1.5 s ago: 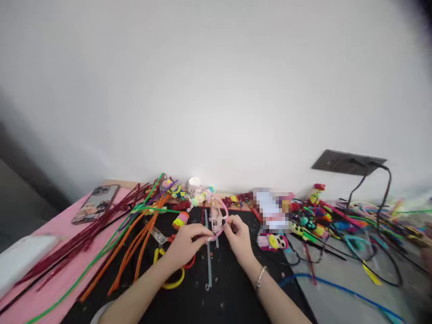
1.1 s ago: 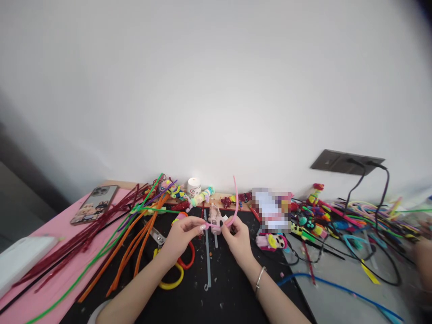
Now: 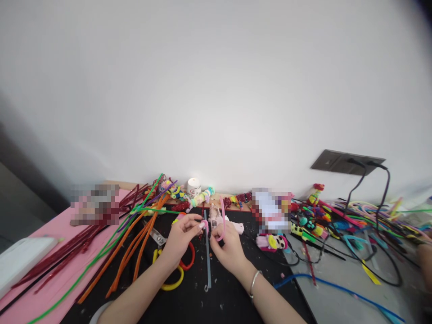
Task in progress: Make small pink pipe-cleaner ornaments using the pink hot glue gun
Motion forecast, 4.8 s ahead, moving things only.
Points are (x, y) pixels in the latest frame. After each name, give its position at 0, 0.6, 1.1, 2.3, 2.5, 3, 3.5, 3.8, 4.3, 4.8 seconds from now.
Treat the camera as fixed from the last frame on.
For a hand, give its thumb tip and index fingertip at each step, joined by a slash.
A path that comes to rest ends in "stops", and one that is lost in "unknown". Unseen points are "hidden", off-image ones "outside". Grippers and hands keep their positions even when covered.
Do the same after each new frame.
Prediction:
pink pipe cleaner: (223, 223) (234, 227) (236, 219) (226, 225) (226, 225) (235, 220) (234, 221) (233, 223) (234, 223) (230, 227)
left hand: (206, 224)/(202, 220) (211, 228)/(209, 223) (212, 238)/(212, 240) (215, 242)/(203, 252) (214, 239)/(203, 250) (211, 235)/(210, 240) (212, 234)/(210, 239) (212, 234)/(209, 242) (211, 228)/(209, 233) (211, 229)/(208, 235)
right hand: (214, 234)/(214, 242) (219, 223)/(225, 238) (220, 221)/(229, 237) (213, 231)/(224, 243) (212, 230)/(223, 243) (216, 223)/(225, 238) (214, 224)/(224, 239) (213, 226)/(224, 240) (217, 223)/(217, 229) (211, 228)/(211, 234)

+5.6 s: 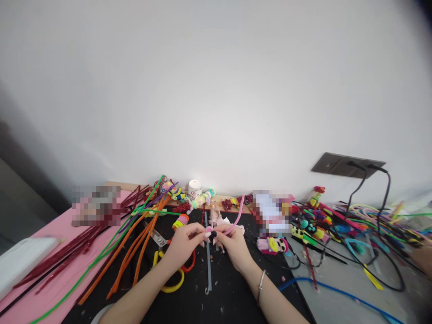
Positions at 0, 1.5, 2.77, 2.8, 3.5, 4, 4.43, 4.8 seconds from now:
pink pipe cleaner: (232, 228) (235, 225) (233, 224) (233, 224) (234, 224) (228, 216) (227, 215) (223, 216)
left hand: (212, 232)/(207, 240) (206, 224)/(205, 230) (207, 232)/(211, 223) (207, 232)/(211, 224) (211, 232)/(210, 231) (213, 236)/(212, 234) (215, 235)/(209, 234) (219, 244)/(209, 244)
right hand: (211, 231)/(210, 236) (216, 225)/(216, 228) (212, 227)/(212, 232) (212, 228)/(212, 233) (213, 227)/(216, 231) (213, 227)/(218, 231) (216, 224)/(220, 231) (218, 224)/(222, 233)

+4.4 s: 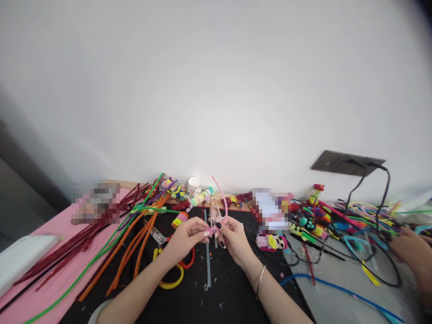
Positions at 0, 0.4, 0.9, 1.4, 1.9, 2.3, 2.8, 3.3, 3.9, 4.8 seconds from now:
pink pipe cleaner: (226, 213) (222, 214) (208, 206) (196, 196) (199, 197) (198, 197) (199, 197) (196, 196) (192, 195) (224, 217)
pink hot glue gun: (215, 216) (215, 216) (217, 220) (225, 215) (224, 216) (223, 216) (223, 216) (222, 216) (221, 221) (217, 217)
left hand: (215, 233)/(209, 231) (218, 242)/(208, 241) (208, 223)/(203, 223) (198, 213)/(194, 211) (200, 215)/(197, 213) (200, 215)/(197, 213) (200, 215)/(197, 213) (198, 213)/(194, 211) (195, 210)/(191, 209) (211, 238)/(213, 240)
right hand: (216, 222)/(220, 228) (217, 222)/(221, 231) (225, 225)/(222, 216) (224, 222)/(222, 215) (217, 225)/(220, 223) (217, 226)/(218, 225) (217, 226)/(219, 228) (216, 226)/(215, 221) (218, 228)/(215, 225) (220, 223)/(223, 231)

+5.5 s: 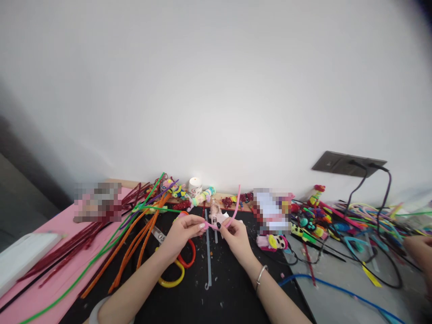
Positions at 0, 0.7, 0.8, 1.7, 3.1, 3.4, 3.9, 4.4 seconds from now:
pink pipe cleaner: (229, 221) (229, 229) (229, 229) (227, 232) (230, 229) stops
right hand: (216, 224)/(222, 233) (211, 231)/(215, 239) (210, 231)/(213, 239) (209, 232)/(211, 239) (209, 231)/(211, 234) (210, 230)/(212, 232) stops

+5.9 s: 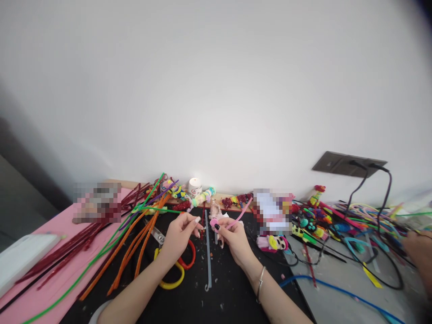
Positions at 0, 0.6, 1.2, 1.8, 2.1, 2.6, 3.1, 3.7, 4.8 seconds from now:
pink pipe cleaner: (234, 223) (233, 224) (233, 224) (228, 225) (222, 218) (224, 215) (225, 214) (227, 213) (221, 216)
left hand: (202, 216)/(198, 225) (198, 217)/(199, 216) (203, 223)/(204, 218) (208, 231)/(214, 230) (210, 229)/(210, 224) (213, 236)/(213, 231) (212, 238)/(215, 228) (209, 232)/(210, 222) (215, 234)/(214, 231)
right hand: (214, 226)/(216, 226) (213, 225)/(214, 227) (212, 227)/(214, 227) (210, 234)/(213, 230) (213, 226)/(216, 228) (217, 223)/(219, 227) (219, 221)/(222, 227) (222, 219)/(225, 226) (219, 221)/(221, 231)

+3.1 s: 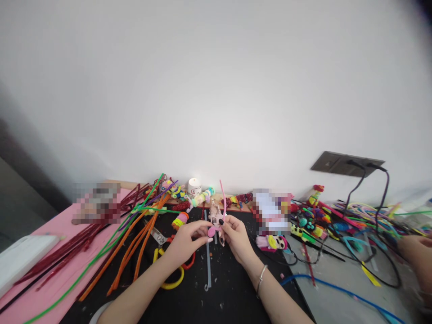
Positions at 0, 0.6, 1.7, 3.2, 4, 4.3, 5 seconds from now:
pink pipe cleaner: (224, 214) (226, 213) (221, 216) (195, 195) stops
pink hot glue gun: (215, 216) (215, 216) (215, 216) (224, 217) stops
left hand: (211, 238)/(214, 228) (209, 232)/(210, 222) (215, 234)/(214, 231) (200, 214)/(196, 214) (201, 216)/(198, 215) (202, 217)/(199, 215) (199, 214)/(195, 213)
right hand: (218, 221)/(221, 227) (221, 219)/(225, 226) (218, 221)/(221, 231) (225, 224)/(223, 212) (219, 226)/(221, 222) stops

